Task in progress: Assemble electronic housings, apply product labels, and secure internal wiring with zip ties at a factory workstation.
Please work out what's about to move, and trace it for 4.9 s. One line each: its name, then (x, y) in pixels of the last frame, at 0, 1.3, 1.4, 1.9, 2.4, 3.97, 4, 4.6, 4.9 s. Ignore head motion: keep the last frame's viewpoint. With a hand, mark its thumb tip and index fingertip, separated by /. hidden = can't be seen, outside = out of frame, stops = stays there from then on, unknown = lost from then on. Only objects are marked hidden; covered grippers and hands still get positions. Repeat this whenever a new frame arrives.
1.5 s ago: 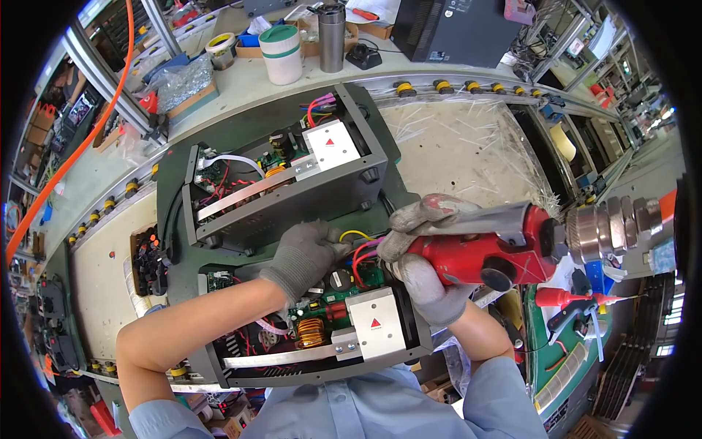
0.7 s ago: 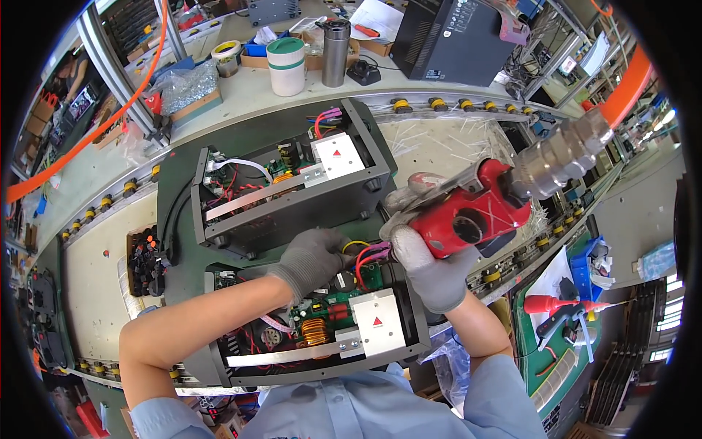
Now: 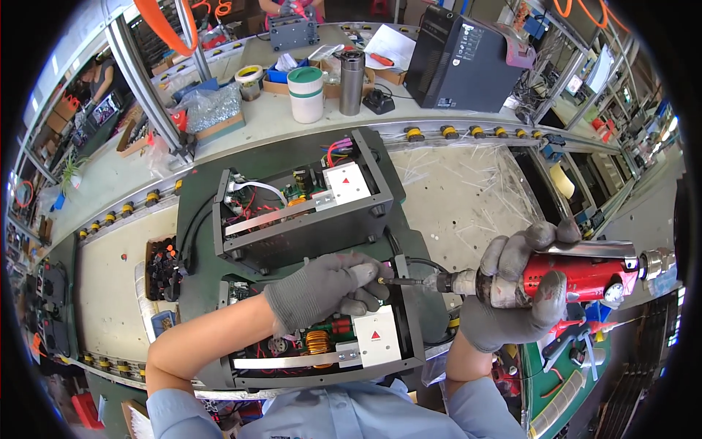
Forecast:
red pneumatic screwdriver: (559, 278) (483, 268) (475, 267) (453, 255) (433, 250) (424, 231) (424, 230) (534, 254) (530, 237)
left hand: (371, 270)/(385, 278) (341, 276)/(340, 266) (341, 277)/(340, 267) (344, 277)/(340, 267) (345, 274)/(342, 267) (346, 275)/(345, 269) (346, 275)/(345, 269) (293, 247)/(288, 220) (296, 219)/(290, 200)
right hand: (554, 287)/(569, 221) (415, 277)/(446, 223) (405, 273)/(442, 222) (389, 272)/(413, 221) (372, 267)/(388, 221) (366, 251)/(384, 209) (365, 251)/(384, 208) (512, 255)/(530, 205) (509, 234)/(516, 191)

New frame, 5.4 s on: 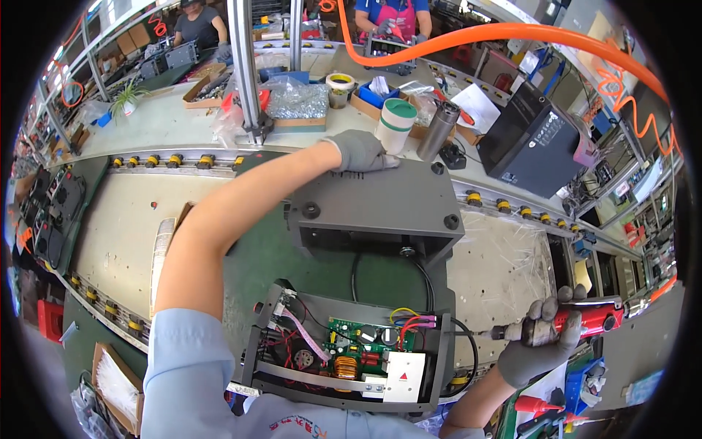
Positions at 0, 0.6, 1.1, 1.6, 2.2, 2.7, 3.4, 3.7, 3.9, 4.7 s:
red pneumatic screwdriver: (576, 323) (466, 376) (489, 301) (594, 262) (481, 201) (494, 195) (563, 144) (571, 165) (566, 173) (564, 165)
gray metal electronics housing: (375, 203) (391, 210) stops
gray metal electronics housing: (349, 351) (342, 347) (358, 300) (375, 310) stops
left hand: (397, 165)/(373, 160) (262, 389)/(254, 346) (276, 318)/(264, 289) (202, 308)/(202, 296) (227, 323)/(228, 311) (197, 304)/(206, 301) (335, 187)/(352, 185) (392, 181)/(399, 197) (407, 182)/(408, 204) (406, 164)/(398, 165)
right hand: (575, 316)/(580, 286) (442, 397)/(459, 365) (477, 324)/(475, 300) (598, 277)/(568, 242) (474, 203)/(459, 165) (491, 202)/(474, 160) (575, 143)/(563, 92) (577, 171)/(572, 122) (572, 176)/(568, 129) (533, 157)/(545, 131)

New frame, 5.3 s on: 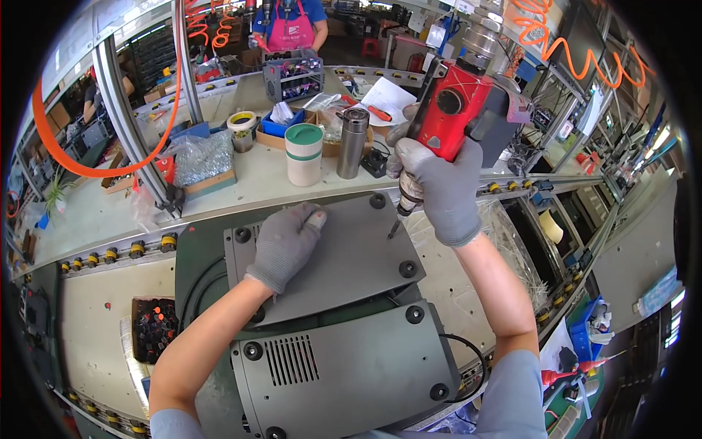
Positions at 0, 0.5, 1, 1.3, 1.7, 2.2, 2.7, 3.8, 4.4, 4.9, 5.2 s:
red pneumatic screwdriver: (448, 119) (439, 122) (479, 111) (343, 52) (182, 164) (182, 200) (176, 206) (204, 187) (233, 149) (219, 154) (214, 151)
left hand: (320, 215)/(315, 213) (321, 214)/(316, 214) (257, 235)/(274, 218) (205, 281)/(229, 275) (198, 290)/(220, 281) (191, 290)/(212, 291) (198, 297)/(220, 301) (203, 284)/(227, 287) (205, 292)/(220, 282) (203, 310)/(214, 301) (191, 332)/(212, 333)
right hand: (405, 144)/(407, 117) (397, 152)/(399, 124) (426, 128)/(422, 90) (199, 130)/(243, 25) (113, 238)/(168, 90) (133, 261)/(163, 115) (135, 275)/(154, 132) (151, 249)/(163, 141) (201, 199)/(207, 158) (196, 209)/(198, 169) (190, 198)/(192, 162)

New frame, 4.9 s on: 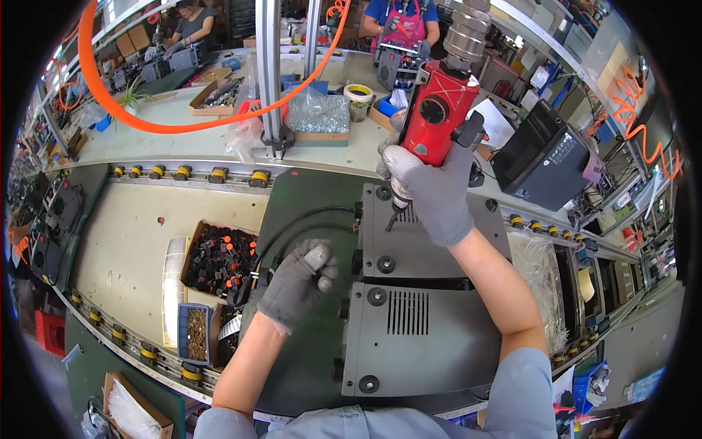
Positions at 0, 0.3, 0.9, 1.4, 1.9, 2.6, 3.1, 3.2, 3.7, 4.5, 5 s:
red pneumatic screwdriver: (433, 121) (437, 118) (641, 339) (599, 394) (502, 287) outside outside outside (555, 434) (474, 298) (457, 290)
left hand: (320, 249)/(331, 245) (317, 265)/(333, 273) (383, 343)/(386, 363) (368, 356)/(382, 362) (282, 333)/(295, 317) (340, 373)/(358, 366) (335, 360)/(366, 369) (335, 360)/(367, 367) (325, 353)/(354, 356) (296, 330)/(312, 322) (311, 354)/(324, 342)
right hand: (391, 153)/(401, 122) (400, 143)/(401, 114) (635, 372)/(648, 228) (540, 436)/(593, 313) (431, 322)/(452, 250) outside/(563, 359) outside/(591, 358) outside/(579, 382) outside/(578, 343) (380, 332)/(406, 272) (371, 334)/(391, 267)

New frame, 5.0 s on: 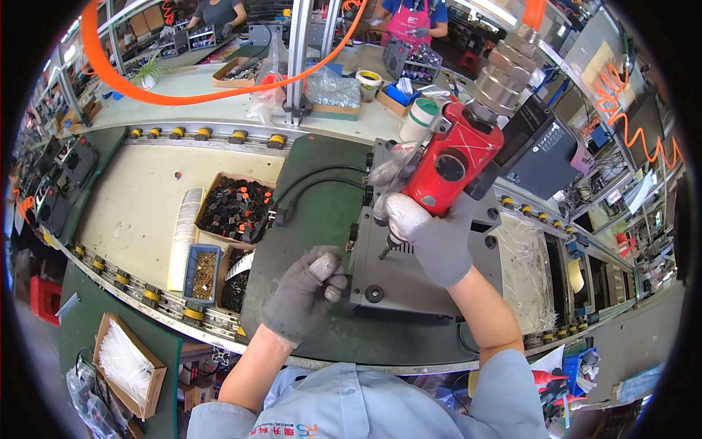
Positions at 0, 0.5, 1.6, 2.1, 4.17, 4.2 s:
red pneumatic screwdriver: (446, 170) (591, 269) (577, 242) (567, 233) hidden hidden
left hand: (326, 256)/(338, 252) (419, 264)/(423, 284) (436, 247)/(435, 228) (435, 253)/(437, 227) (189, 260)/(216, 256) (194, 259)/(220, 256)
right hand: (386, 206)/(401, 154) (606, 285)/(616, 200) (557, 236)/(569, 210) (536, 234)/(551, 208) (481, 199)/(477, 174) (482, 204)/(476, 180)

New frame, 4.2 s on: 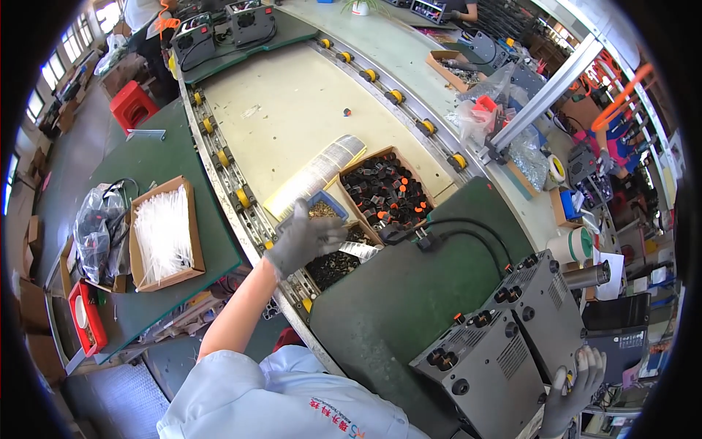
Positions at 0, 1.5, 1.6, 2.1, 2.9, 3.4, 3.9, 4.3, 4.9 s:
silver label sheet: hidden (503, 363) (496, 367) (485, 378) (474, 404) (485, 394) (486, 352) (453, 359) (468, 407)
silver label sheet: hidden hidden hidden hidden hidden hidden (388, 275) (319, 222) (319, 222)
left hand: (317, 204)/(343, 222) (500, 361)/(509, 318) (489, 341)/(492, 326) (392, 232)/(379, 208) (486, 393)/(495, 380) (478, 386)/(480, 369) (398, 271)/(390, 257) (445, 351)/(465, 306) (488, 391)/(501, 374)
right hand: (570, 372)/(583, 352) (529, 361)/(523, 338) (529, 362)/(520, 345) (528, 358)/(512, 346) (502, 387)/(513, 374) (526, 392)/(537, 374) (534, 349)/(537, 334) (514, 349)/(514, 336) (507, 385)/(523, 374)

